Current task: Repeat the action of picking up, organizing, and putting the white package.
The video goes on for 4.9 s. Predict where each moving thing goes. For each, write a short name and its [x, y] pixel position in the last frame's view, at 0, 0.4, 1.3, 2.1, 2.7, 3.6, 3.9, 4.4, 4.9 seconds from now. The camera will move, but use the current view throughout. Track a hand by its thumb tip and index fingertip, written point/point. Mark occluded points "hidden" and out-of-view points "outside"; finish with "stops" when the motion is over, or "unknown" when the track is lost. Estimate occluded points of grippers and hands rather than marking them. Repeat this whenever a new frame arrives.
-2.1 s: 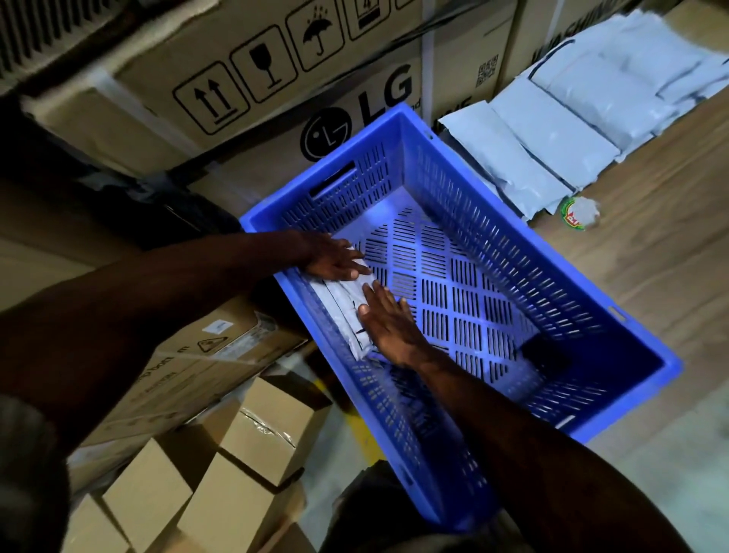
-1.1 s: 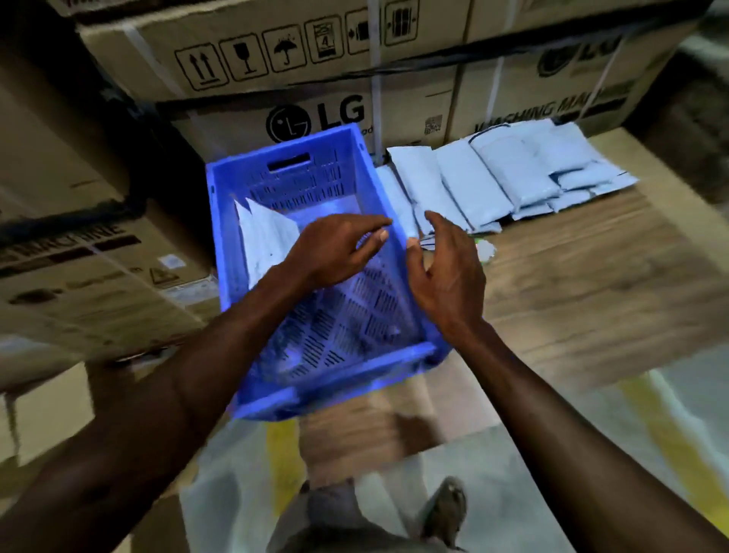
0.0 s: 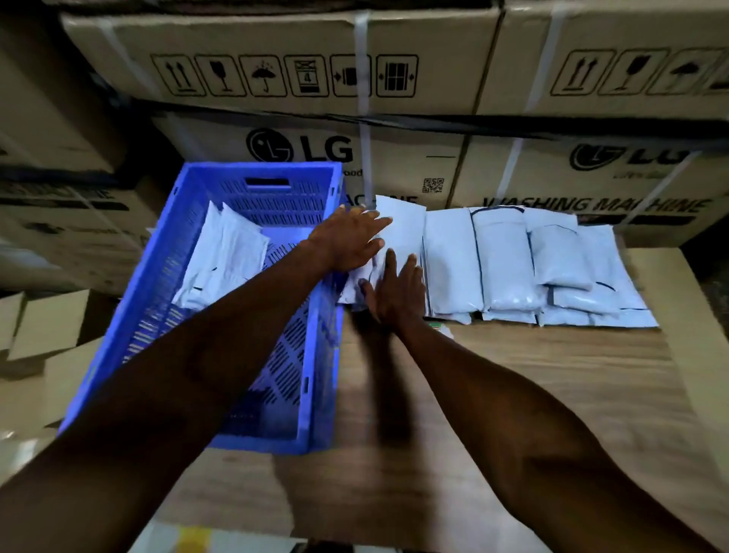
white plastic mailer package: [398, 237] [395, 240] [431, 256] [454, 424] [452, 429] [456, 426] [458, 427] stops
left hand: [380, 241]/[387, 216] [378, 255]/[390, 229] [413, 268]/[422, 234] [446, 460]/[426, 411] [427, 434]/[421, 399] [443, 420]/[437, 389] [444, 422]/[439, 390] [447, 419]/[441, 388] [479, 422]/[473, 390]
right hand: [364, 281]/[393, 252] [402, 288]/[405, 267] [473, 307]/[455, 266] [490, 465]/[469, 425] [449, 436]/[448, 401] [462, 420]/[466, 391] [463, 423]/[468, 393] [484, 421]/[487, 388] [500, 429]/[506, 396]

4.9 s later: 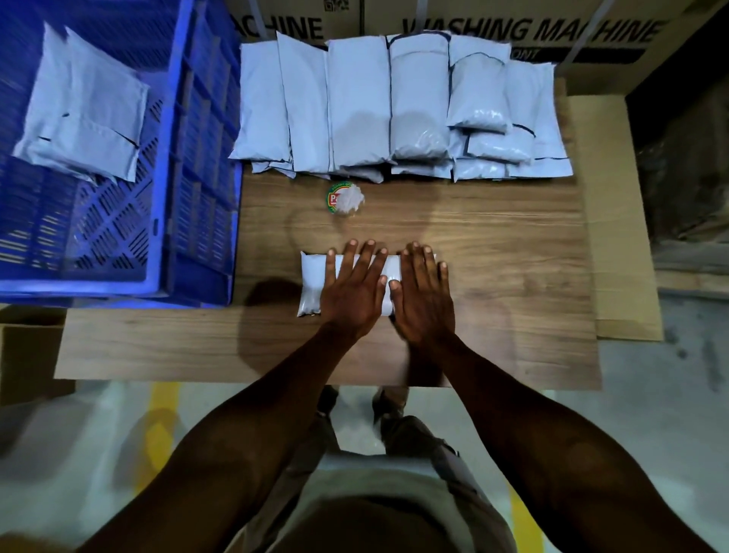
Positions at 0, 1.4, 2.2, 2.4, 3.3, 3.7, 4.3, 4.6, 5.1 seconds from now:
white plastic mailer package: [370, 284] [369, 285] [366, 284] [368, 284] [364, 286] [362, 286] [364, 263] [307, 214] [84, 103]
left hand: [379, 277]/[378, 249] [329, 279]/[325, 251] [354, 278]/[353, 247] [364, 280]/[365, 253] [347, 300]/[345, 262] [349, 313]/[346, 266] [324, 287]/[340, 237] [261, 246]/[275, 175] [18, 126]/[32, 49]
right hand: [399, 283]/[411, 253] [346, 281]/[356, 251] [391, 277]/[404, 248] [391, 278]/[403, 250] [375, 302]/[387, 262] [371, 310]/[390, 267] [362, 308]/[401, 260] [315, 269]/[359, 208] [73, 171]/[127, 118]

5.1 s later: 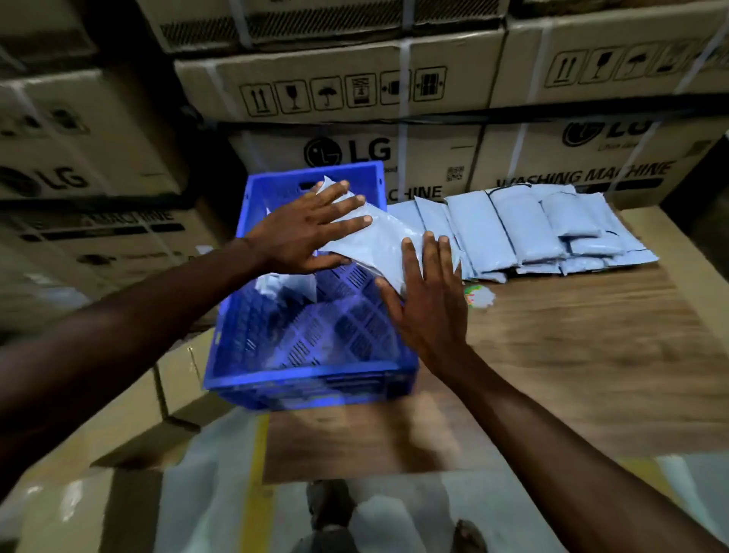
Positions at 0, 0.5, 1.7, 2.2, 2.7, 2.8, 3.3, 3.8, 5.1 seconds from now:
white plastic mailer package: [378, 239] [318, 235] [307, 250] [302, 256] [291, 259] [294, 257] [301, 258] stops
left hand: [347, 255]/[362, 214] [293, 234]/[317, 214] unknown
right hand: [384, 276]/[409, 244] [308, 256]/[339, 253] [296, 260]/[319, 266] [300, 266]/[316, 259] [287, 263]/[309, 262] [286, 261]/[309, 263] [291, 260]/[317, 255] [352, 233]/[377, 215] [520, 247]/[540, 230]

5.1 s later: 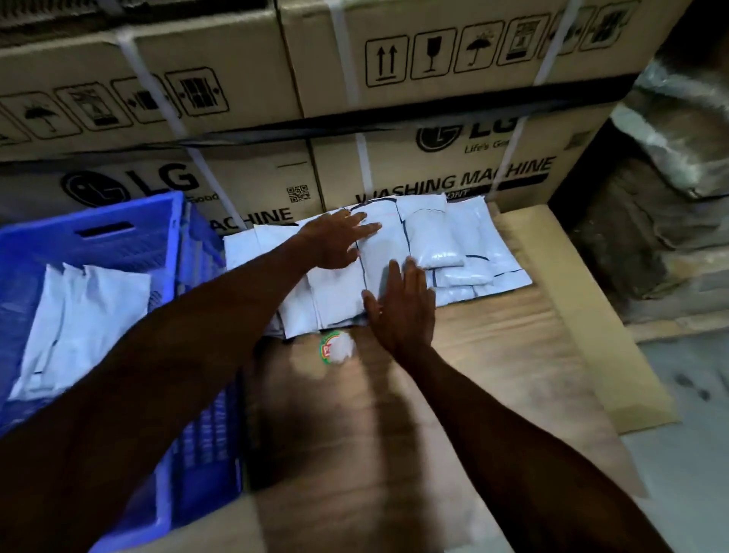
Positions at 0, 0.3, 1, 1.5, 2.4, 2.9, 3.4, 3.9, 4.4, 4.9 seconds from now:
white mailer package with black stripe: [384, 245] [386, 244] [379, 287] [363, 396] [378, 427] [380, 428] [369, 434] [376, 430] stops
left hand: [358, 249]/[374, 222] [370, 245]/[389, 220] [356, 292]/[362, 260] [358, 424]/[346, 393] [337, 443]/[333, 407] [339, 442]/[333, 408] [330, 442]/[327, 408] [391, 426]/[382, 394] [391, 425]/[383, 394] [349, 432]/[340, 399]
right hand: [369, 294]/[396, 266] [370, 299]/[394, 269] [403, 336]/[407, 297] [399, 423]/[397, 379] [358, 441]/[355, 404] [357, 442]/[353, 405] [368, 436]/[368, 396] [410, 421]/[413, 384] [410, 422]/[412, 386] [376, 432]/[375, 395]

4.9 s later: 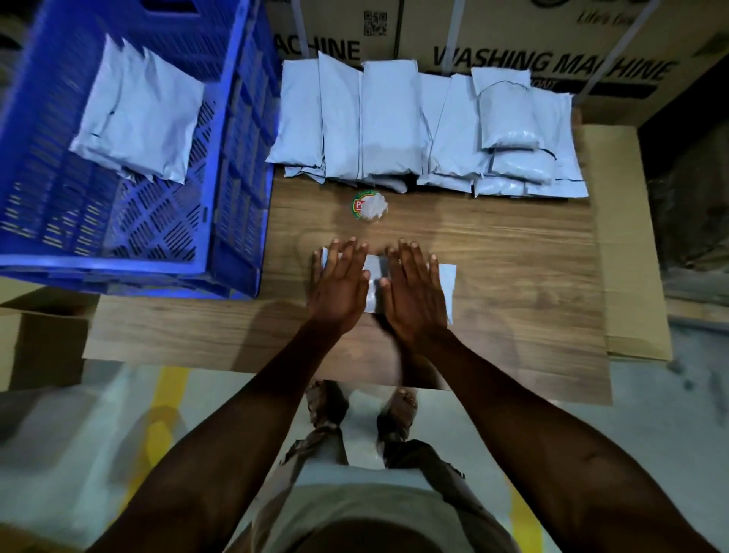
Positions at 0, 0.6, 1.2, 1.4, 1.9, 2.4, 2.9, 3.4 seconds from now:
white mailer package with black stripe: [387, 285] [386, 286] [386, 284] [387, 285] [386, 286] [390, 268] [340, 204] [119, 101]
left hand: [363, 272]/[361, 245] [354, 279]/[356, 256] [381, 281]/[383, 257] [380, 282]/[382, 258] [369, 311]/[365, 269] [369, 289]/[372, 250] [301, 221]/[320, 167] [69, 112]/[95, 61]
right hand: [387, 278]/[394, 251] [371, 283]/[381, 255] [410, 285]/[424, 255] [408, 286]/[421, 259] [396, 314]/[417, 270] [402, 296]/[430, 260] [349, 248]/[400, 201] [146, 161]/[185, 109]

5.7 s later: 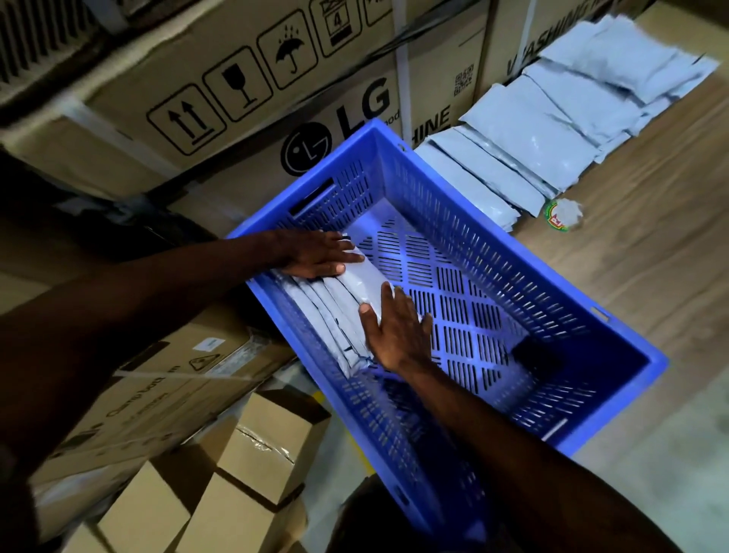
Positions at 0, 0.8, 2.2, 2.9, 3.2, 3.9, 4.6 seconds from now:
small white mailer package: [621, 57] [621, 57] [617, 47] [630, 56] [676, 127] [652, 248] [659, 247]
left hand: [343, 267]/[355, 252] [475, 284]/[466, 251] [596, 53]/[590, 22] [643, 57]/[620, 34] [680, 138]/[657, 104] [685, 263]/[638, 253] [646, 265]/[609, 247]
right hand: [366, 304]/[388, 283] [545, 279]/[552, 242] [634, 61]/[638, 25] [672, 71]/[662, 38] [718, 137]/[701, 98] [698, 257]/[653, 228] [657, 256]/[638, 225]

